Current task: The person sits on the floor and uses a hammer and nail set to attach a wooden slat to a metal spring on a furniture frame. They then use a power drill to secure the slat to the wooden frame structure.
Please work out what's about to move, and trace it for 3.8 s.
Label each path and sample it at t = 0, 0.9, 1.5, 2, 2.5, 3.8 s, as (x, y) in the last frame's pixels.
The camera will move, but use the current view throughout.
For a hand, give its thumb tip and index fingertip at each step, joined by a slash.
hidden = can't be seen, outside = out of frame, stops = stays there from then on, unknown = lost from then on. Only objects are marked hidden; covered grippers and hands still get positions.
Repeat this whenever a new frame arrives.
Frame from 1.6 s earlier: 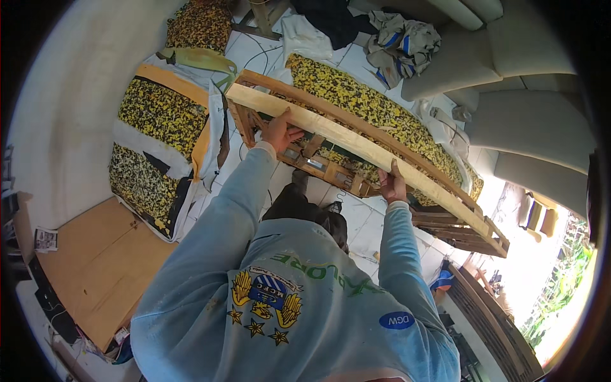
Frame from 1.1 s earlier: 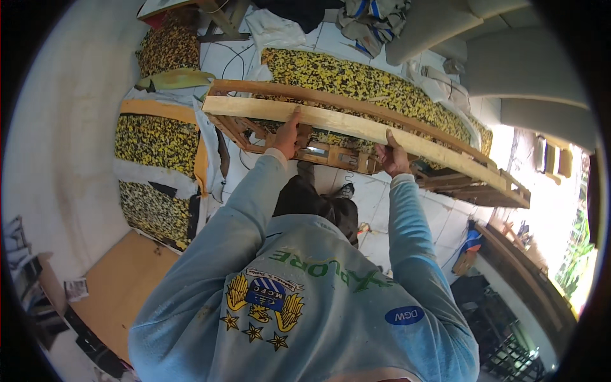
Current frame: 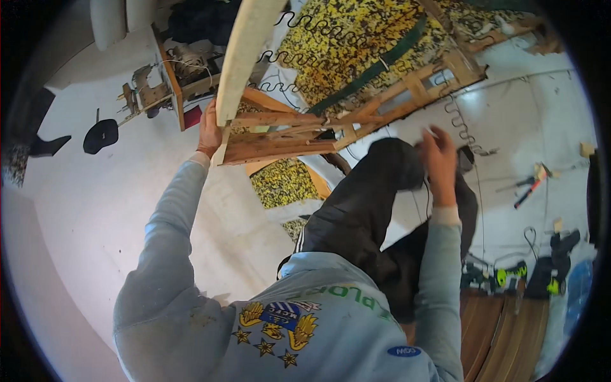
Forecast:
left hand: (215, 112)/(223, 103) (203, 99)/(209, 106) (215, 32)/(197, 15) outside outside outside
right hand: (425, 129)/(428, 124) (483, 111)/(495, 104) (484, 68)/(492, 62) (495, 76)/(503, 72) (495, 77)/(504, 73) (489, 70)/(498, 66)

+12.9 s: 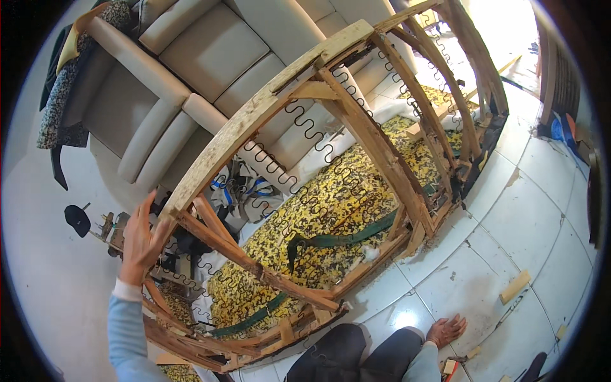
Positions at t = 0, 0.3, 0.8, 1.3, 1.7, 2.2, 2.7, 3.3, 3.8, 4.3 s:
long pale wooden slat: (224, 140) (223, 146) (203, 196) (203, 201) (207, 191) (206, 187) (208, 174) (66, 183) (333, 313) (490, 328)
left hand: (166, 216)/(152, 191) (162, 239)/(156, 229) (174, 241)/(154, 225) (176, 234)/(161, 229) (174, 234)/(160, 232) (175, 234)/(160, 232) (176, 235)/(165, 233) (81, 230)/(66, 226) (177, 348)/(168, 352) (242, 188)/(218, 144)
right hand: (448, 320)/(461, 314) (451, 317)/(464, 312) (433, 332)/(438, 326) (419, 349)/(442, 340) (417, 349)/(439, 341) (442, 358)/(448, 356) (406, 344)/(428, 335) (385, 334)/(420, 318) outside outside

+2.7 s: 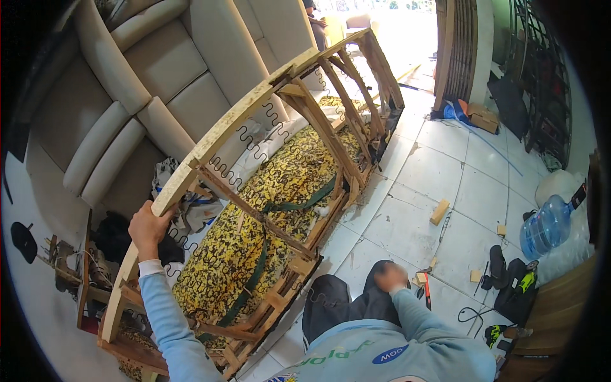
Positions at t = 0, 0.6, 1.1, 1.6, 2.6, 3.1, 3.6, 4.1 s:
long pale wooden slat: (202, 150) (112, 102) (324, 228) (430, 244) (450, 289) (464, 286) stops
left hand: (175, 206)/(156, 211) (104, 166)/(80, 162) (285, 210)/(294, 198) (258, 143)/(244, 111) (303, 74)/(287, 76) (302, 80)/(288, 73) (296, 79)/(289, 72) (301, 71)/(285, 68)
right hand: (378, 274)/(390, 264) (372, 217)/(387, 192) (380, 286)/(392, 242) (433, 279)/(443, 273) (441, 295)/(450, 297) (437, 295)/(445, 297) (436, 295)/(443, 296) (438, 303)/(447, 302)

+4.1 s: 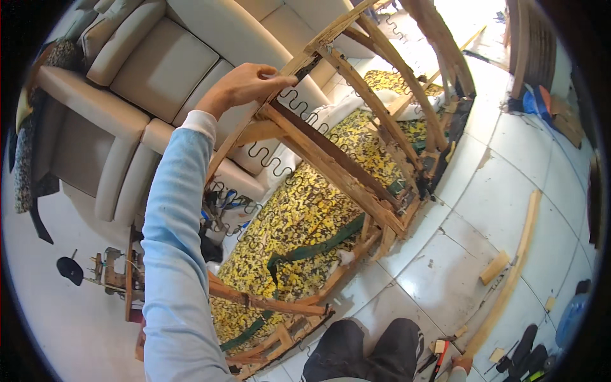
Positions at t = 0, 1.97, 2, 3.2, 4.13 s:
left hand: (280, 82)/(266, 73) (347, 350)/(333, 330) (356, 360)/(347, 340) (325, 370)/(317, 364) (291, 110)/(261, 114)
right hand: (456, 357)/(466, 356) (443, 366)/(445, 361) (442, 365)/(443, 361) (470, 309)/(469, 307) (492, 342)/(501, 345)

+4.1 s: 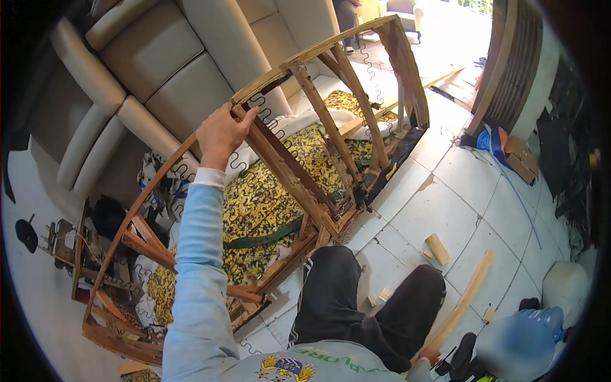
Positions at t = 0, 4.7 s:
left hand: (259, 110)/(233, 109) (253, 116)/(247, 77)
right hand: (428, 349)/(437, 352) (455, 228)/(461, 224)

